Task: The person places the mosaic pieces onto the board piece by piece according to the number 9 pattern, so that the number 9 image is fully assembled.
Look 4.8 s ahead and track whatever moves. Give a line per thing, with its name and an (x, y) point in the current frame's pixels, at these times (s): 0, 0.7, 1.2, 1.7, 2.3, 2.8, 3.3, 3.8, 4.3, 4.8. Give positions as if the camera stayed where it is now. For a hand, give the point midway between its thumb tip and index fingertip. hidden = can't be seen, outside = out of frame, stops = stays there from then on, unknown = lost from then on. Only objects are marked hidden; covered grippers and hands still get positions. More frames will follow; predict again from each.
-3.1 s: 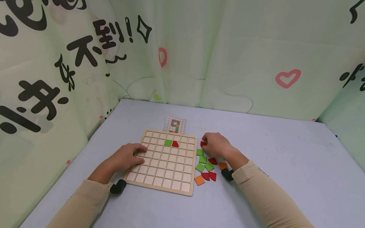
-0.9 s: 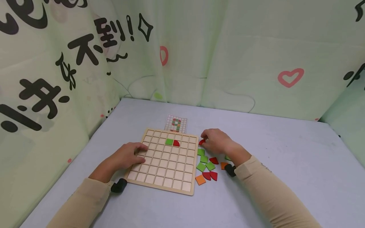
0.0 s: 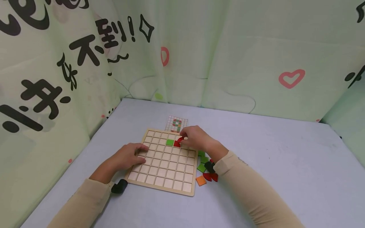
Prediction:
red quarter-circle tile: (180, 139) (172, 139) (168, 139) (165, 139) (164, 141) stops
right hand: (185, 138) (177, 138) (174, 138) (171, 139) stops

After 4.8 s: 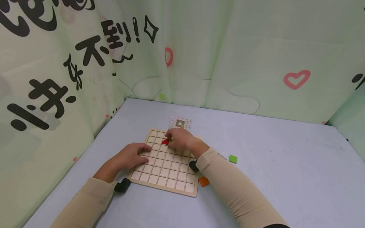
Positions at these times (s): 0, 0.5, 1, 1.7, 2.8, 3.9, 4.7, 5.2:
right hand: (173, 139) (176, 139) (180, 138) (192, 143) (206, 148) (210, 150) stops

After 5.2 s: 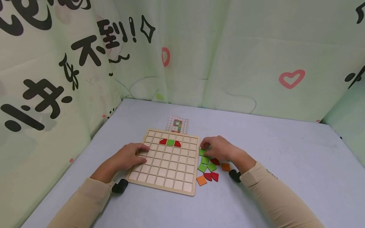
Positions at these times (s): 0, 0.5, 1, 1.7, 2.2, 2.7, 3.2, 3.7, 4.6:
green square tile: (202, 153) (203, 153) (203, 152) (202, 152) (202, 151) (203, 151) (202, 150) (195, 149) (177, 150)
right hand: (207, 150) (207, 150) (207, 151) (207, 150) (206, 149) (206, 149) (206, 148) (198, 148) (181, 149)

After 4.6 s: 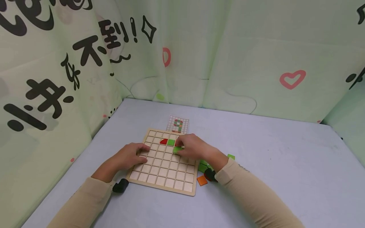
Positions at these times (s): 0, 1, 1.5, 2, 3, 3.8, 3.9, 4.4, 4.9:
green square tile: (177, 150) (167, 149) (165, 148) (165, 148) (164, 147) stops
right hand: (181, 149) (171, 147) (170, 147) (170, 148) (169, 147) stops

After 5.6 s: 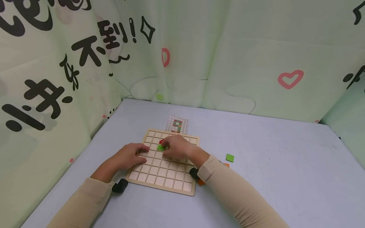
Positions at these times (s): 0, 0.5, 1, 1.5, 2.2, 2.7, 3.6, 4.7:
green square tile: hidden hidden (204, 162) (204, 162) (204, 162) (204, 161) (204, 158) (197, 153)
right hand: (168, 149) (169, 149) (177, 147) (195, 147) (206, 152) (206, 155) (209, 155) (201, 150)

